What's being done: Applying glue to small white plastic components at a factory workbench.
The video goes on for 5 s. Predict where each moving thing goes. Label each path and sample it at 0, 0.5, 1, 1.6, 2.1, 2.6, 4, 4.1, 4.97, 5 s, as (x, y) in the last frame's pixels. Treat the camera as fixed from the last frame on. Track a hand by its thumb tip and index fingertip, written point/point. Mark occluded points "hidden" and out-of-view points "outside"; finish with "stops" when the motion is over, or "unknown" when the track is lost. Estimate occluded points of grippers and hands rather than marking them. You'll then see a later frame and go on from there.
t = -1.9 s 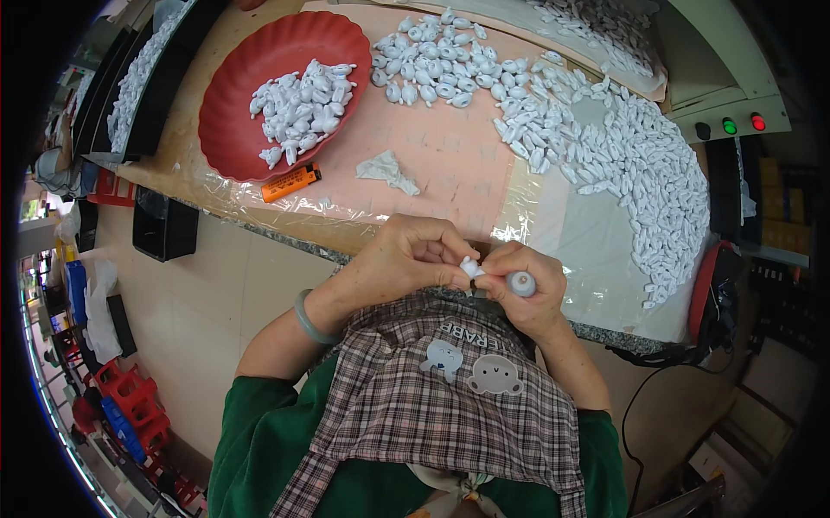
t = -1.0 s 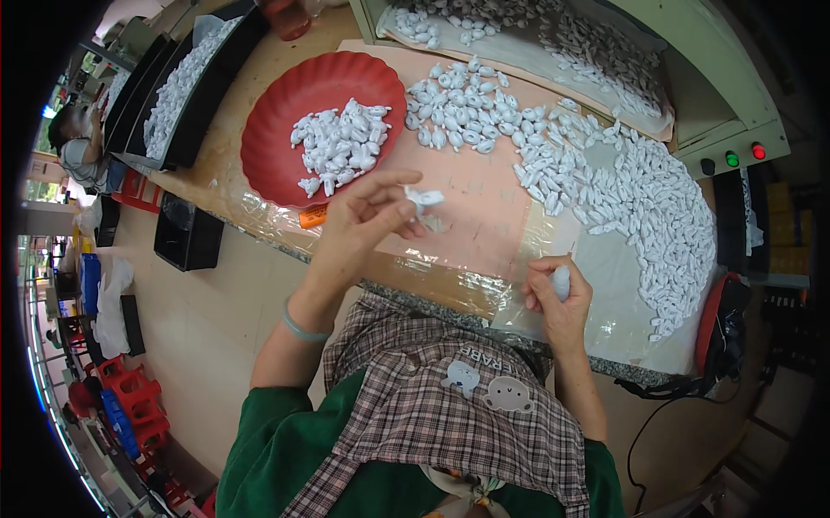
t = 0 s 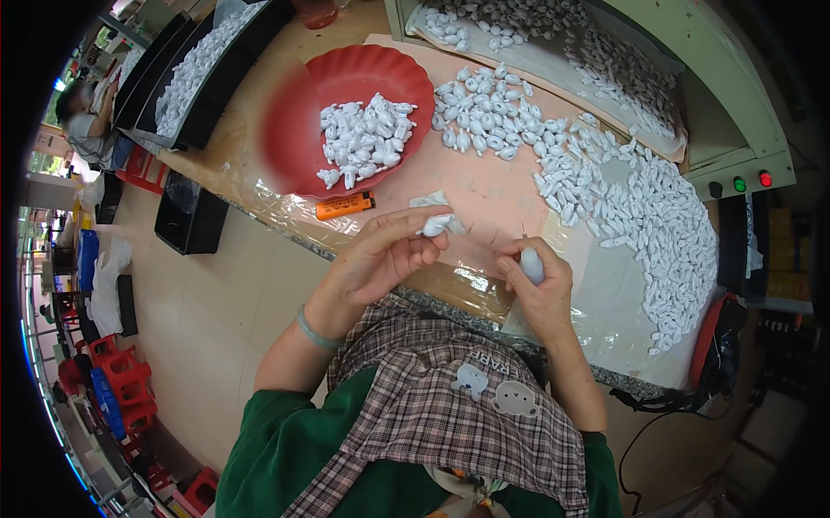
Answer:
translucent glue bottle: (532, 264) (481, 224) (491, 255) (494, 245) (517, 219) (516, 264) (557, 292) (549, 295) (596, 298) (596, 300)
crumpled white tissue: (429, 201) (438, 202) (435, 216) (442, 215) (461, 197) (430, 203) stops
white plastic figurine: (441, 225) (413, 223) (447, 246) (465, 263) (452, 251) hidden hidden hidden hidden hidden
left hand: (414, 216)/(446, 214) (389, 216)/(417, 215) (430, 234)/(448, 238) (450, 247)/(465, 256) (433, 239)/(462, 245) (367, 139)/(361, 114) (510, 274)/(523, 247) (510, 286)/(523, 259) (498, 279)/(516, 263) (498, 280)/(516, 263)
right hand: (503, 258)/(506, 252) (466, 223)/(469, 211) (460, 247)/(470, 241) (465, 242)/(478, 233) (485, 216)/(488, 203) (495, 264)/(491, 254) (552, 293)/(556, 271) (545, 298)/(551, 273) (605, 305)/(615, 267) (609, 307)/(617, 267)

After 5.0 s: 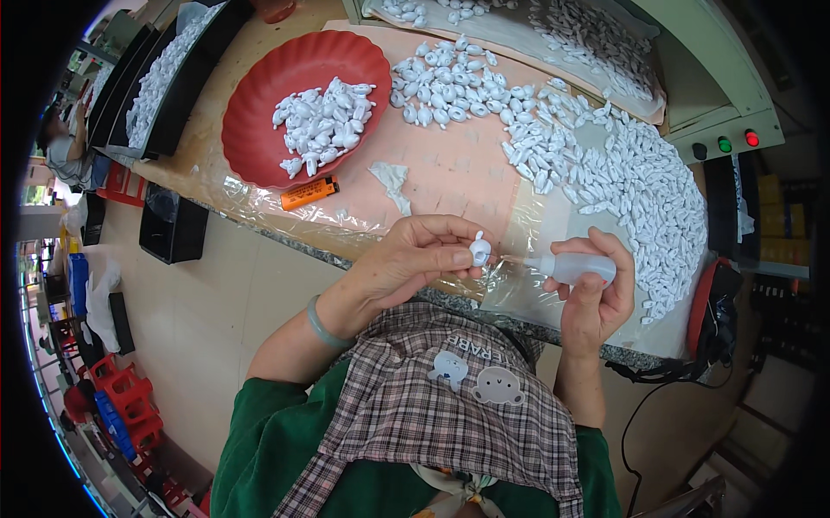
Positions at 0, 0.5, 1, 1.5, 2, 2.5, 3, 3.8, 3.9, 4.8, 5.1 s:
translucent glue bottle: (575, 268) (569, 283) (564, 282) (565, 287) (561, 297) (554, 296) (550, 295) (545, 290) (545, 288) (568, 200) (567, 196)
rounded white plastic body piece: (480, 250) (479, 251) (481, 254) (482, 262) (477, 259) (472, 252) (472, 247) (474, 248) (476, 249) (461, 238) (460, 239)
left hand: (466, 255)/(486, 236) (465, 257)/(485, 238) (466, 258)/(486, 240) (466, 261)/(489, 251) (466, 262)/(484, 251) (465, 257)/(477, 244) (464, 254)/(476, 239) (466, 254)/(478, 242) (469, 254)/(479, 241) (455, 242)/(462, 232) (452, 244)/(459, 235)
right hand: (589, 275)/(595, 231) (584, 297)/(591, 243) (576, 295)/(584, 246) (577, 302)/(584, 258) (561, 318)/(582, 269) (550, 319)/(572, 270) (549, 315)/(567, 268) (535, 301)/(560, 265) (533, 300)/(559, 262) (553, 194)/(563, 186) (553, 195)/(562, 184)

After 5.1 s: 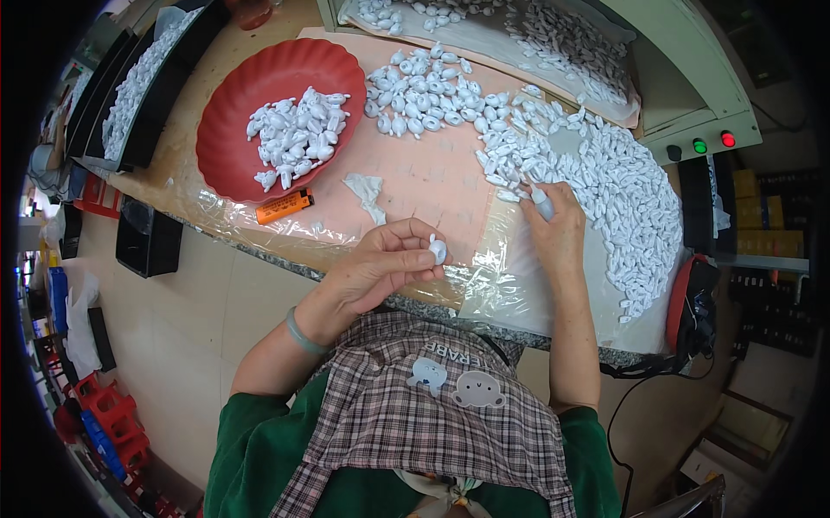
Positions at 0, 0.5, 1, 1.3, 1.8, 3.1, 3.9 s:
translucent glue bottle: (542, 202) (522, 269) (509, 286) (504, 309) (498, 325) (495, 336) (496, 336)
rounded white plastic body piece: (437, 249) (453, 254) (455, 267) (453, 281) (449, 289) (452, 300) (453, 298)
slim white plastic piece: hidden (474, 261) (466, 273) (462, 288) (458, 295) (459, 305) (461, 302)
left hand: (429, 254)/(437, 245) (448, 264)/(459, 246) (451, 280)/(457, 257) (447, 292)/(460, 270) (446, 303)/(458, 279) (446, 311)/(453, 292) (447, 310)/(456, 290)
right hand: (528, 201)/(537, 190) (484, 266)/(486, 256) (471, 277)/(475, 270) (464, 293)/(472, 284) (460, 299)/(469, 293) (460, 308)/(470, 303) (463, 307)/(473, 299)

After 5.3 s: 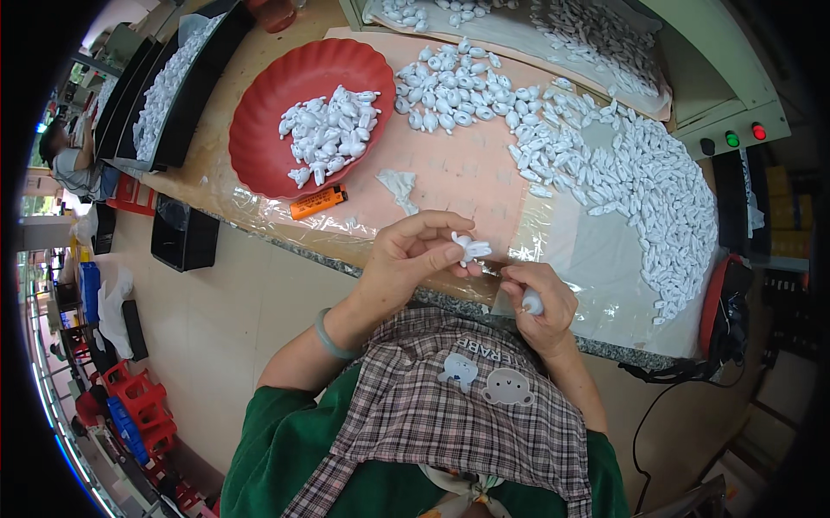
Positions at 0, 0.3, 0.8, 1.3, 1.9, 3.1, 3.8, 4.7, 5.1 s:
translucent glue bottle: (532, 302) (530, 296) (525, 296) (520, 295) (546, 291) (585, 279) (574, 289) (575, 295) (575, 295)
slim white plastic piece: (481, 249) (469, 230) hidden hidden hidden hidden hidden hidden hidden
rounded white plastic body piece: hidden hidden hidden hidden (514, 248) (494, 255) (495, 257) (495, 267) (495, 267)
left hand: (459, 253)/(471, 230) (443, 227)/(463, 218) (361, 131)/(365, 104) (441, 129)/(447, 118) (502, 250)/(514, 230) (482, 256)/(502, 241) (482, 256)/(502, 244) (483, 261)/(506, 256) (482, 260)/(506, 253)
right hand: (505, 280)/(514, 269) (505, 279)/(512, 265) (505, 277)/(509, 266) (503, 281)/(506, 270) (519, 269)/(529, 255) (592, 289)/(604, 246) (578, 305)/(595, 257) (574, 316)/(595, 266) (573, 315)/(597, 267)

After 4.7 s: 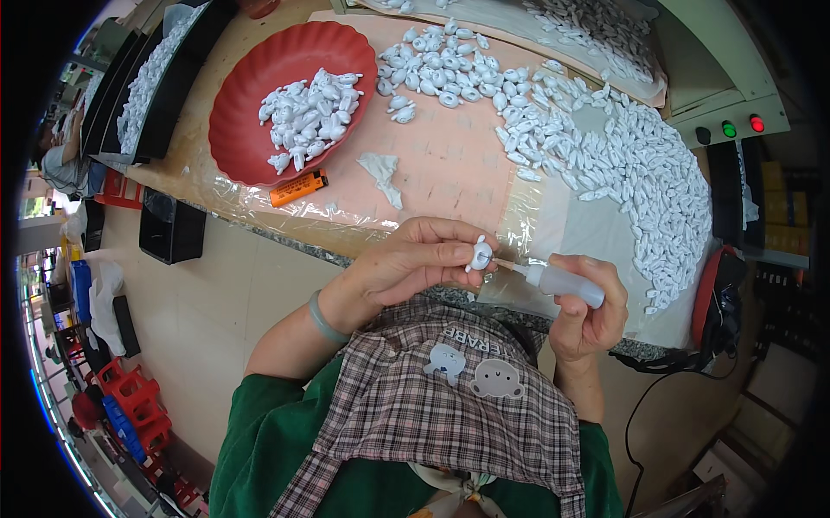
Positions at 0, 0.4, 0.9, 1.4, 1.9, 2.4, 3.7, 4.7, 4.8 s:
translucent glue bottle: (564, 284) (563, 284) (561, 281) (559, 285) (556, 284) (555, 277) (539, 244) (525, 284) (525, 285)
rounded white plastic body piece: (480, 254) (479, 253) (479, 252) (476, 248) (473, 245) (474, 240) (470, 231) (471, 266) (471, 267)
slim white plastic piece: (528, 174) (528, 174) (528, 174) (528, 174) (528, 174) (528, 174) (489, 238) (480, 271) (480, 272)
left hand: (466, 247)/(491, 242) (465, 246)/(491, 238) (466, 245)/(490, 240) (465, 242)/(484, 237) (462, 239)/(482, 235) (464, 237)/(482, 231) (461, 236)/(475, 220) (465, 279)/(476, 255) (465, 280)/(476, 257)
right hand: (563, 305)/(585, 253) (562, 305)/(587, 254) (560, 302)/(584, 253) (556, 309)/(583, 260) (542, 301)/(577, 262) (549, 296)/(575, 253) (503, 238)/(503, 231) (489, 271)/(491, 266) (488, 273)/(490, 266)

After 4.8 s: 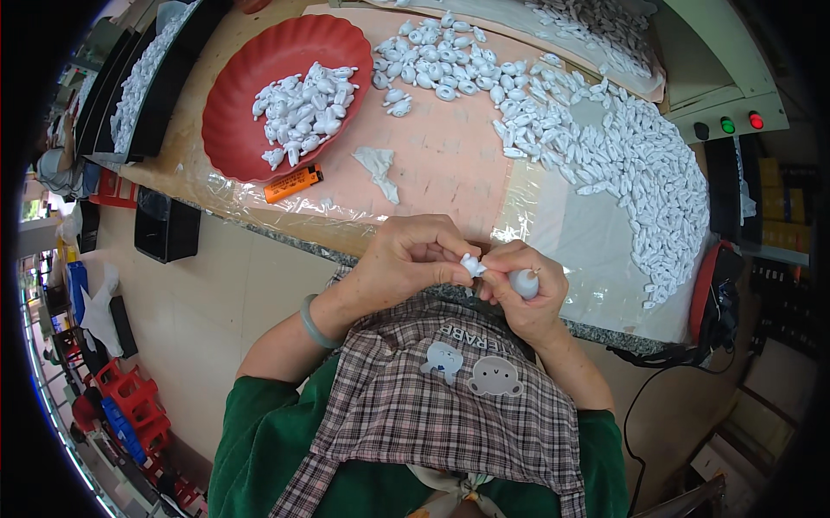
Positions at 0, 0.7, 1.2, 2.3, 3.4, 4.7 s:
translucent glue bottle: (524, 281) (521, 284) (522, 277) (536, 253) stops
rounded white plastic body piece: (399, 109) (399, 109) (399, 109) (399, 109) hidden (496, 241)
left hand: (464, 276)/(474, 252) (465, 278)/(473, 257) (465, 273)/(474, 250) (313, 120)/(312, 95) (412, 135)/(416, 125) (490, 252)/(497, 230)
right hand: (486, 269)/(489, 262) (485, 272)/(488, 265) (486, 264)/(489, 258) (506, 243)/(508, 231) (501, 247)/(505, 236) (536, 250)/(529, 231)

